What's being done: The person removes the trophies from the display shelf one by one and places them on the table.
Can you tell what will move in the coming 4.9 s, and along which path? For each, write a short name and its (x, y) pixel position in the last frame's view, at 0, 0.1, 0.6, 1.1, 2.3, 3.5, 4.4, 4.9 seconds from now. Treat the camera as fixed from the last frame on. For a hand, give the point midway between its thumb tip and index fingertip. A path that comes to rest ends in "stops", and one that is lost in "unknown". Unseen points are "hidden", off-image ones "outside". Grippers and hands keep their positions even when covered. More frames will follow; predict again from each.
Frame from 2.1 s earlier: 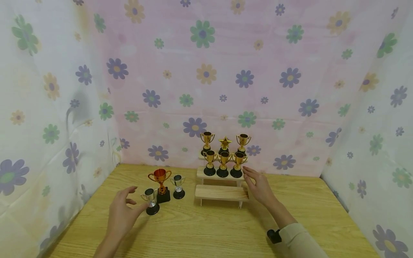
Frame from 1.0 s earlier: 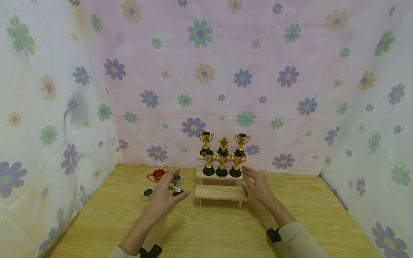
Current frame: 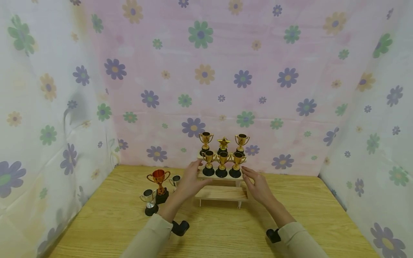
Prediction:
small gold cup trophy: (208, 163) (208, 163) (208, 163) (209, 163) (208, 163) (202, 165) (199, 168) (196, 171)
left hand: (204, 168) (204, 167) (206, 167) (206, 167) (207, 168) (201, 171) (198, 175) (195, 178)

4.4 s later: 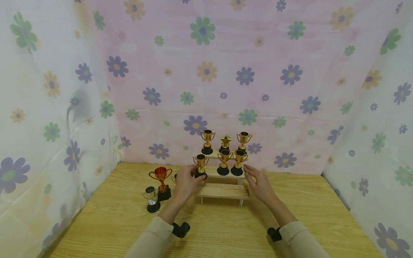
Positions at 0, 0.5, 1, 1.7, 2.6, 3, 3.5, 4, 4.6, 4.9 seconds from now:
small gold cup trophy: (201, 166) (197, 169) (191, 176) (183, 193) (181, 199) stops
left hand: (200, 173) (196, 175) (189, 182) (182, 200) (179, 205) (179, 204) (178, 205) (179, 206) (199, 196) (207, 185)

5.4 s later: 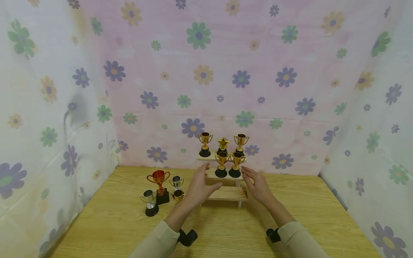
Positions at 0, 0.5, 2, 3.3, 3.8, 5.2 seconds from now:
small gold cup trophy: (221, 164) (221, 164) (221, 165) (219, 165) (217, 169) (214, 185)
left hand: (212, 172) (214, 167) (219, 171) (218, 171) (215, 176) (212, 192)

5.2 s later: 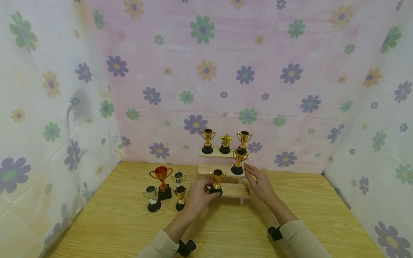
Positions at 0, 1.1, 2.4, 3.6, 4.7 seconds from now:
small gold cup trophy: (217, 182) (212, 195) (198, 207) stops
left hand: (214, 189) (210, 202) (196, 213) (194, 214) (196, 196)

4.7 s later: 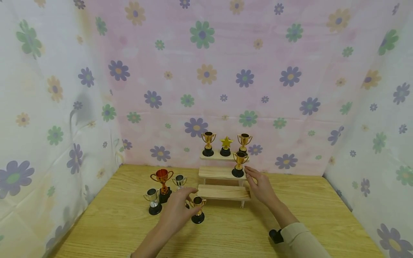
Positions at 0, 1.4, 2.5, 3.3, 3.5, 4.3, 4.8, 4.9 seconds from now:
left hand: (197, 198) (228, 169) (235, 167) (236, 167) (236, 168) (235, 168) (234, 172) (233, 172)

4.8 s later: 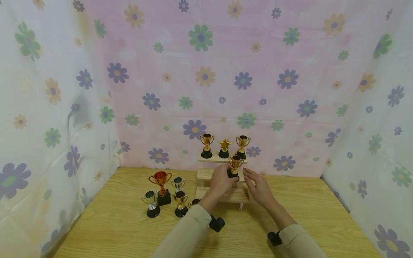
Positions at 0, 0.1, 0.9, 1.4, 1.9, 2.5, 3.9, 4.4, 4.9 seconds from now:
small gold cup trophy: (235, 168) (234, 169) (233, 175) (232, 181) (232, 188) (234, 195) (244, 215) stops
left hand: (232, 174) (232, 174) (231, 179) (230, 187) (230, 193) (232, 202) (242, 223) stops

